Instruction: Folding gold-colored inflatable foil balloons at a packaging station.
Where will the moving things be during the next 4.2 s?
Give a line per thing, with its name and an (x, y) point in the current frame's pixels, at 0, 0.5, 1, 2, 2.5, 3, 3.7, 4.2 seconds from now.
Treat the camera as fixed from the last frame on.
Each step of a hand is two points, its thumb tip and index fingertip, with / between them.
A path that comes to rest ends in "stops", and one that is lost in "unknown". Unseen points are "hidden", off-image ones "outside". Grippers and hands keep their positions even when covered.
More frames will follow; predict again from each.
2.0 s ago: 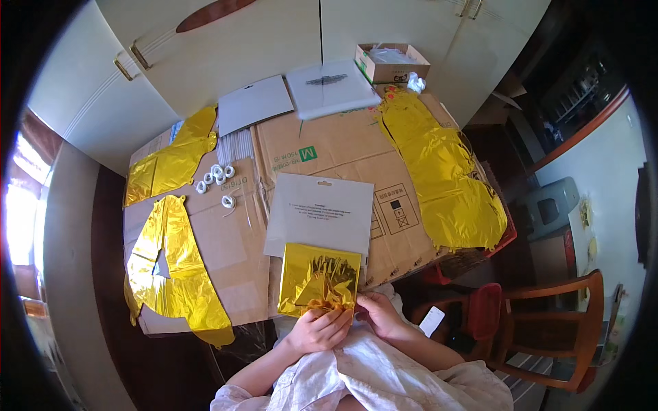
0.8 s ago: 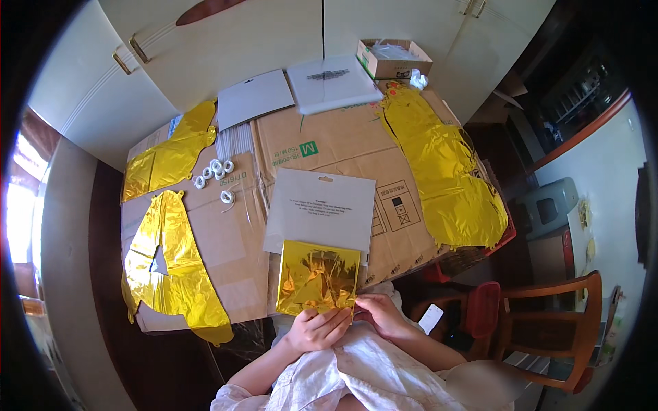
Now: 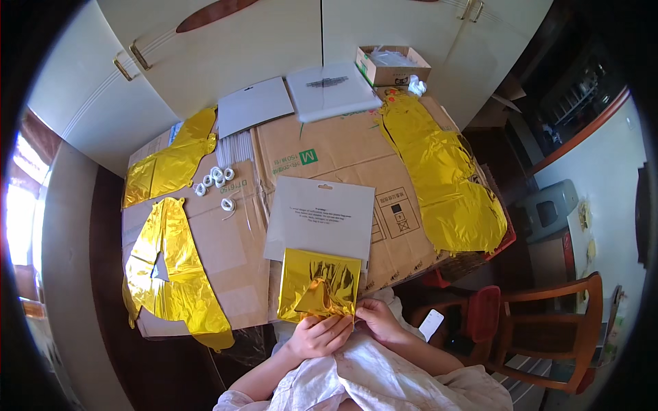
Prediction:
folded gold foil balloons: (320, 286) (321, 286) (321, 285) (315, 272) (310, 251) (314, 235) (313, 228) (314, 228)
left hand: (339, 334)/(349, 326) (341, 333)/(349, 325) (340, 332)/(349, 324) (330, 313)/(342, 303) (330, 293)/(338, 278) (327, 279)/(338, 265) (324, 274)/(332, 256) (329, 301)/(317, 266)
right hand: (353, 307)/(350, 309) (355, 302)/(351, 306) (354, 304)/(352, 306) (363, 305)/(347, 302) (362, 298)/(357, 285) (360, 286)/(351, 275) (360, 285)/(353, 276) (331, 259)/(326, 227)

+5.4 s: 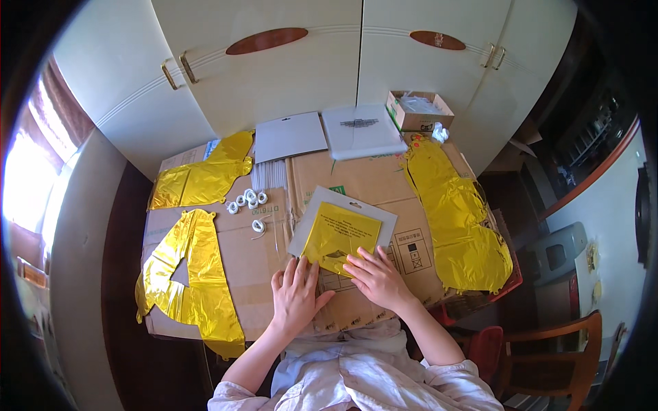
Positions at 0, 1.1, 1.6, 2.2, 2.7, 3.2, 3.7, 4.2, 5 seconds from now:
folded gold foil balloons: (341, 238) (345, 240) (348, 231) (346, 225) (344, 233) (347, 244) (354, 241) stops
small white ribbon roll: (258, 225) (258, 225) (265, 231) (342, 250) hidden hidden hidden hidden hidden
thin clear plastic straw: hidden hidden hidden hidden hidden hidden hidden (255, 179) (302, 292)
left hand: (331, 292)/(314, 262) (301, 283)/(296, 269) (265, 241)/(264, 242) (347, 278)/(343, 268) (366, 286)/(349, 255) (285, 275)/(281, 276) (256, 180)/(250, 181) (257, 183)/(250, 184) (295, 308)/(293, 303)
right hand: (353, 281)/(346, 265) (350, 278)/(345, 265) (364, 262)/(358, 254) (365, 249)/(360, 239) (358, 266)/(352, 255) (346, 272)/(344, 261) (316, 259)/(319, 227) (316, 261)/(319, 228) unknown

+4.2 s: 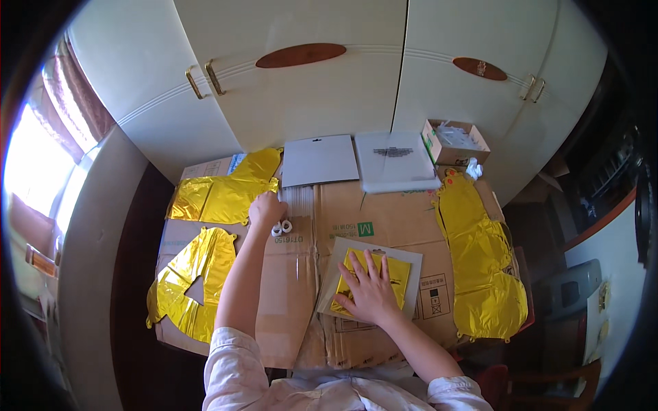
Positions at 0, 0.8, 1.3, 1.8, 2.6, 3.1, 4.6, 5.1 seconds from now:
clear packaging bag with white card: (370, 281) (370, 281) (370, 281) (370, 281) (370, 281) (370, 281) (380, 296) (377, 310)
thin clear plastic straw: (280, 200) (336, 323) (342, 303) (346, 302) (354, 292) (369, 307) (375, 330) (375, 330)
thin adhesive backing strip: hidden hidden hidden hidden hidden hidden (391, 348) (435, 365)
left hand: (282, 206)/(273, 205) (309, 340)/(307, 336) (317, 323)/(314, 320) (319, 330)/(316, 326) (318, 318)/(319, 313) (336, 344)/(342, 334) (336, 346)/(340, 328) (332, 370)/(337, 349)

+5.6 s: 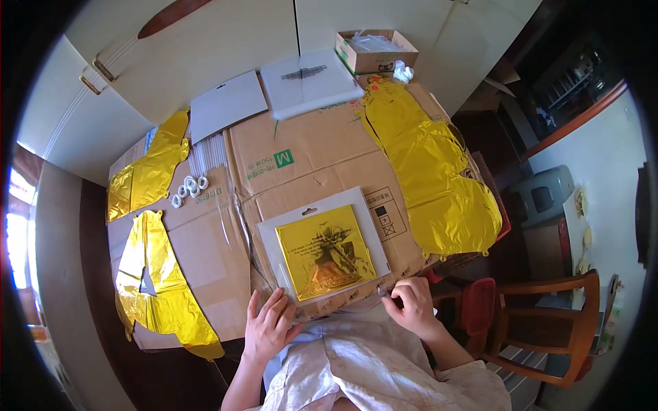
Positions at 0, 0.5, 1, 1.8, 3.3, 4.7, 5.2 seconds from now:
folded gold foil balloons: (325, 252) (325, 252) (325, 252) (309, 254) (335, 290) (480, 284) hidden
clear packaging bag with white card: (323, 248) (324, 254) (320, 258) (318, 255) (334, 283) (476, 278) hidden
thin clear plastic straw: (285, 277) (285, 277) (285, 277) (271, 274) (290, 299) hidden hidden
left hand: (299, 324)/(293, 306) (297, 326)/(295, 314) (296, 321)/(297, 317) (292, 311)/(289, 316) (315, 342)/(301, 315) (395, 323)/(405, 303) (358, 328)/(361, 314)
right hand: (382, 300)/(391, 295) (445, 274)/(449, 271) (389, 294)/(390, 280) (383, 281)/(391, 285) (405, 300)/(403, 297) (480, 279)/(478, 276) (459, 252)/(459, 250)

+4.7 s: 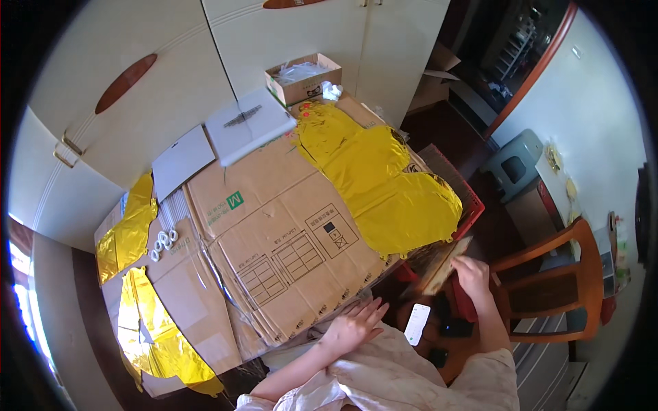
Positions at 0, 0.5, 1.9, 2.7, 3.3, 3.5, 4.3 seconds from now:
gold foil letter A balloon: (159, 329) (159, 329) (159, 329) (158, 337) (141, 331) (126, 332) (88, 403)
left hand: (378, 329)/(382, 307) (346, 342)/(346, 328) (236, 394)/(238, 397) (194, 405)/(187, 408) (125, 383)/(123, 380) (119, 393)/(118, 392) unknown
right hand: (456, 265)/(452, 263) (436, 245)/(437, 243) (233, 385)/(218, 387) (192, 376)/(189, 369) (176, 340)/(157, 325) (175, 331)/(159, 310) (173, 334)/(157, 311)

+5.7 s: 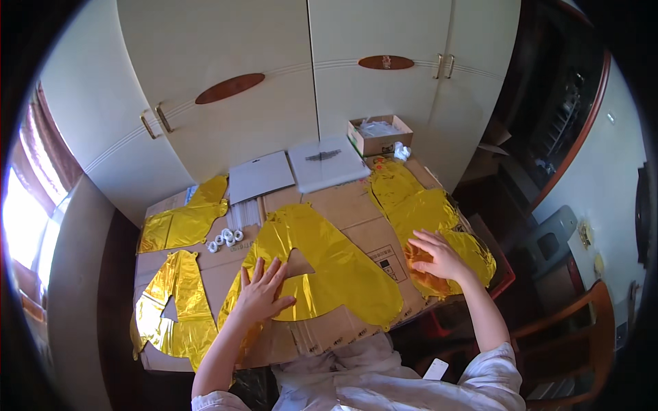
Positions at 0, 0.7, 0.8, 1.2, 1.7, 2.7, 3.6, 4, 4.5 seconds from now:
gold foil letter A balloon: (314, 269) (245, 296) stops
gold foil letter B balloon: (430, 226) (426, 231) (418, 248) (374, 286) (323, 272) (325, 272) (323, 270) (313, 259) (313, 259)
left hand: (295, 302)/(284, 266) (373, 264)/(369, 250) (368, 249)/(366, 246) (349, 246)/(344, 236) (280, 235)/(260, 210) (309, 275)/(298, 248) (297, 266)/(287, 241) (196, 232)/(195, 224) (192, 233)/(193, 225)
right hand: (411, 267)/(409, 240) (412, 266)/(411, 258) (392, 287)/(391, 278) (355, 331)/(350, 324) (317, 332)/(310, 315) (370, 276)/(366, 262) (372, 274)/(368, 264) (306, 267)/(299, 257) (210, 239)/(211, 236)

